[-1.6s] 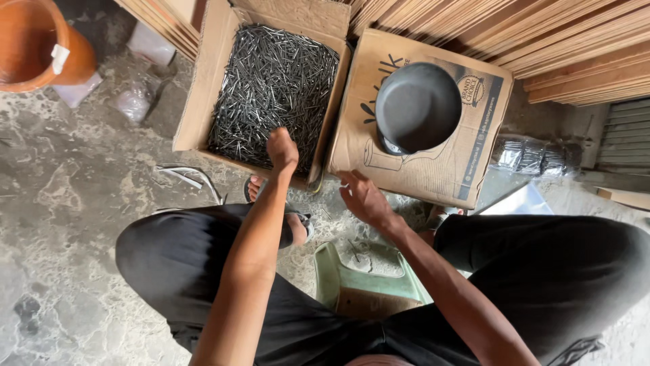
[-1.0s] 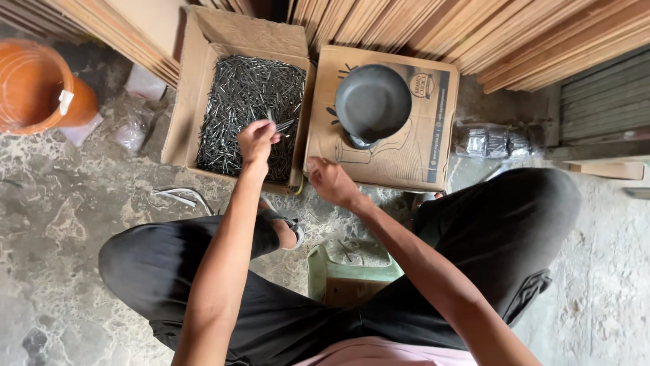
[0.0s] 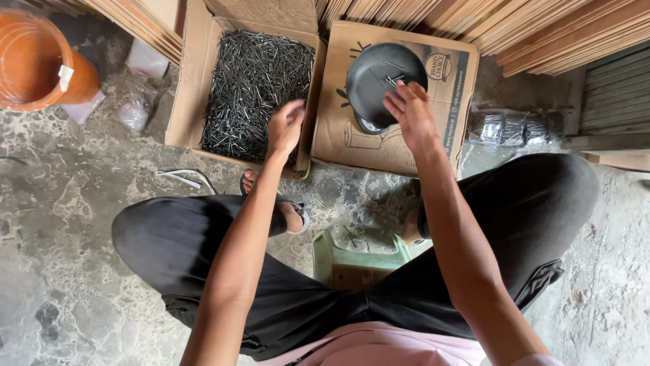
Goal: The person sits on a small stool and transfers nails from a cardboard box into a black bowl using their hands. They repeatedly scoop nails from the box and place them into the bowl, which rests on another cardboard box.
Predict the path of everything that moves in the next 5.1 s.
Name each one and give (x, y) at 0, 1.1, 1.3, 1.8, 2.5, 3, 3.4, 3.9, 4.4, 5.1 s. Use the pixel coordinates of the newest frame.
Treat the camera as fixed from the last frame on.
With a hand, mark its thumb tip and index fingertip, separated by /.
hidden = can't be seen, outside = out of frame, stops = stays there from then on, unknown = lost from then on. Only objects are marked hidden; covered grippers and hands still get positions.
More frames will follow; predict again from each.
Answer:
small bunch of steel nails: hidden hidden hidden hidden (278, 103) (359, 90) (356, 77) (356, 77) (356, 77) hidden
small bunch of steel nails: hidden hidden hidden hidden hidden hidden hidden hidden (270, 121) (378, 80)
left hand: (305, 111)/(305, 101) (289, 140)/(292, 134) (282, 137)/(284, 131) (281, 132)/(280, 126) (290, 105)/(289, 98) (342, 74)/(349, 52) (271, 143)/(275, 139) (288, 150)/(288, 147) (276, 119)/(276, 116) (295, 71)/(298, 67)
right hand: (399, 80)/(409, 83) (338, 119)/(333, 116) (304, 141)/(297, 137) (309, 143)/(303, 142) (311, 117)/(300, 128) (371, 72)/(357, 78) (362, 98)/(363, 85) (340, 116)/(335, 110) (327, 127)/(320, 123) (383, 73)/(367, 77)

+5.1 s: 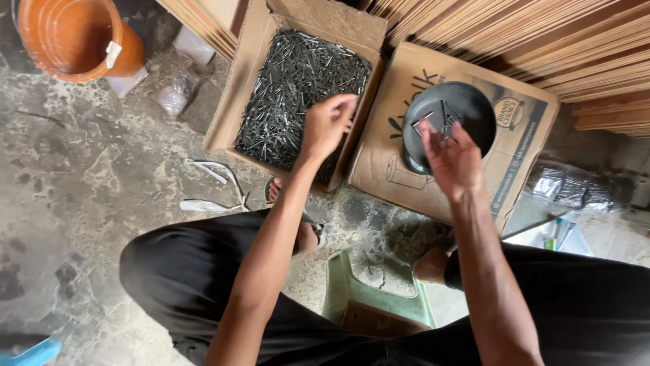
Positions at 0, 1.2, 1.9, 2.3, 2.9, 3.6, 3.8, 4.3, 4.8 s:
small bunch of steel nails: hidden (308, 147) (396, 131) (428, 142) (442, 132) (430, 136) (425, 137) (432, 141) hidden
small bunch of steel nails: hidden hidden hidden hidden hidden hidden hidden (316, 135) (387, 147)
left hand: (355, 104)/(358, 98) (314, 159)/(314, 153) (395, 138)/(398, 121) (419, 140)/(430, 120) (316, 172)/(318, 159) (324, 166)/(329, 150) (327, 172)/(331, 162) (319, 142)/(321, 138) (387, 152)/(390, 140)
right hand: (455, 125)/(434, 125) (389, 150)/(378, 143) (407, 123)/(381, 125) (437, 127)/(423, 127) (439, 141)/(445, 127) (428, 143)/(424, 128) (423, 143)/(418, 130) (392, 155)/(386, 145) (396, 140)/(382, 141)

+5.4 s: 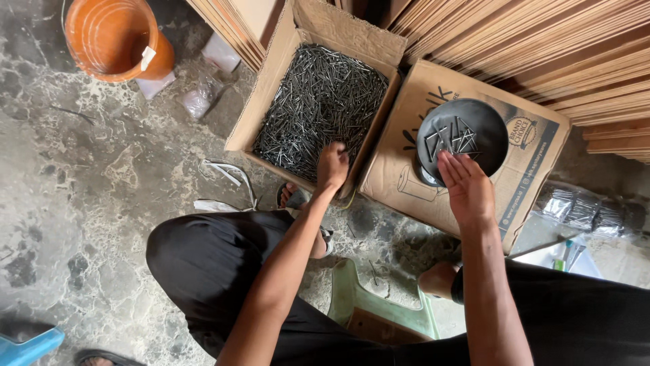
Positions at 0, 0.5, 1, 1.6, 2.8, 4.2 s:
small bunch of steel nails: hidden hidden hidden (318, 157) (460, 152) hidden
left hand: (344, 155)/(344, 148) (326, 173)/(329, 153) (332, 178)/(332, 176) (323, 162)/(324, 163) (427, 131)/(433, 113) (335, 179)/(339, 178)
right hand: (466, 158)/(455, 155) (407, 165)/(402, 156) (400, 170)/(395, 164) (400, 173)/(394, 168) (476, 158)/(466, 149) (411, 176)/(408, 160)

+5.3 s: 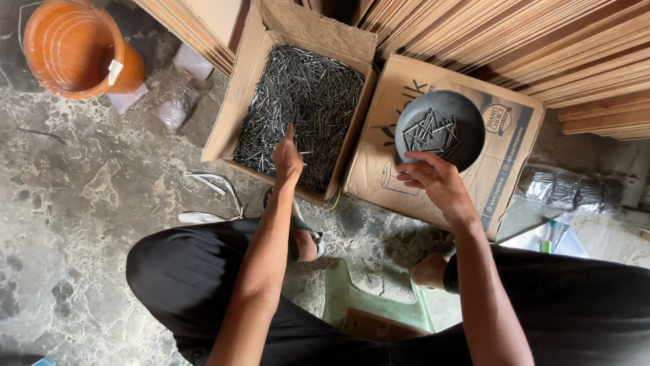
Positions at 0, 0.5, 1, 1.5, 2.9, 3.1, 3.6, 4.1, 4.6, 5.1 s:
small bunch of steel nails: (301, 153) (405, 136) (435, 148) hidden hidden hidden hidden hidden hidden hidden
small bunch of steel nails: hidden hidden hidden hidden (345, 148) (376, 157) (436, 152) hidden hidden hidden
left hand: (299, 159)/(294, 134) (411, 142)/(408, 125) (363, 116)/(368, 98) (321, 177)/(328, 163) (340, 151)/(334, 125) (375, 163)/(372, 122) (379, 129)/(379, 110) (315, 183)/(321, 171) (318, 184)/(320, 184) (327, 145)/(326, 139)
right hand: (411, 169)/(406, 154) (415, 155)/(412, 147) (437, 155)/(440, 139) (377, 171)/(371, 159) (363, 161)/(358, 159) (386, 154)/(377, 148) (452, 146)/(437, 139) (429, 145)/(410, 141) (385, 165)/(374, 159) (381, 168)/(375, 160)

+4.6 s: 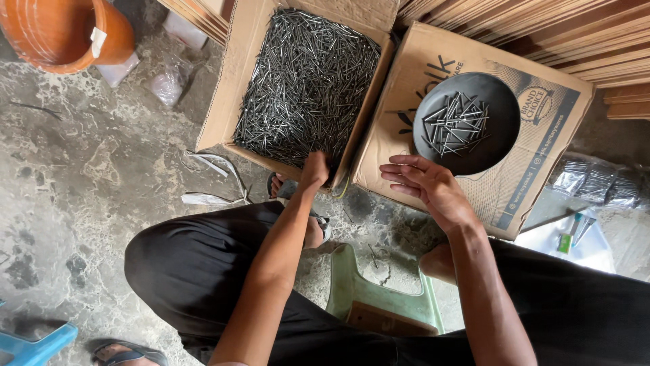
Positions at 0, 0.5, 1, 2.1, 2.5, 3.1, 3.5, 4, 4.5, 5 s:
small bunch of steel nails: hidden (333, 138) (438, 154) hidden hidden hidden hidden hidden hidden hidden
small bunch of steel nails: hidden hidden hidden hidden (318, 142) (415, 148) (457, 136) hidden hidden hidden
left hand: (326, 168)/(329, 168) (337, 133)/(336, 126) (426, 183)/(436, 181) (337, 162)/(335, 157) (322, 143)/(325, 140) (413, 162)/(423, 145) (343, 123)/(344, 114) (336, 139)/(333, 130) (353, 129)/(348, 127) (326, 130)/(330, 134)
right hand: (403, 168)/(391, 158) (398, 169)/(391, 158) (450, 143)/(422, 137) (392, 169)/(383, 161) (390, 169)/(383, 161) (423, 150)/(406, 147) (482, 137)/(451, 128) (424, 152)/(405, 143) (356, 184)/(347, 177) (367, 180)/(361, 167)

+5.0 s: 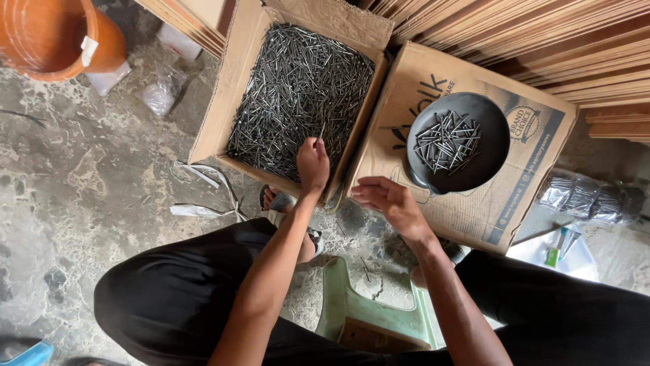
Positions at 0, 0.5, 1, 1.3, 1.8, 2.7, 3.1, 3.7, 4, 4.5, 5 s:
small bunch of steel nails: (320, 137) (428, 170) hidden hidden hidden hidden hidden hidden hidden hidden hidden
small bunch of steel nails: hidden hidden hidden hidden (320, 153) (437, 161) (443, 151) hidden hidden hidden hidden
small bunch of steel nails: hidden hidden hidden hidden hidden hidden hidden hidden hidden (336, 134) (428, 168)
left hand: (320, 141)/(324, 145) (352, 149)/(352, 147) (342, 145)/(340, 138) (339, 147)/(338, 149) (324, 154)/(321, 148) (386, 138)/(389, 128) (325, 162)/(324, 159) (337, 152)/(334, 146) (326, 155)/(325, 156) (336, 144)/(341, 143) (424, 181)/(424, 161)
right hand: (362, 193)/(356, 179) (439, 156)/(424, 149) (437, 162)/(416, 152) (412, 171)/(393, 162) (381, 177)/(372, 169) (456, 153)/(437, 144) (459, 154)/(465, 144) (385, 179)/(379, 169) (382, 179)/(375, 172) (382, 183)/(377, 170) (447, 159)/(433, 154)

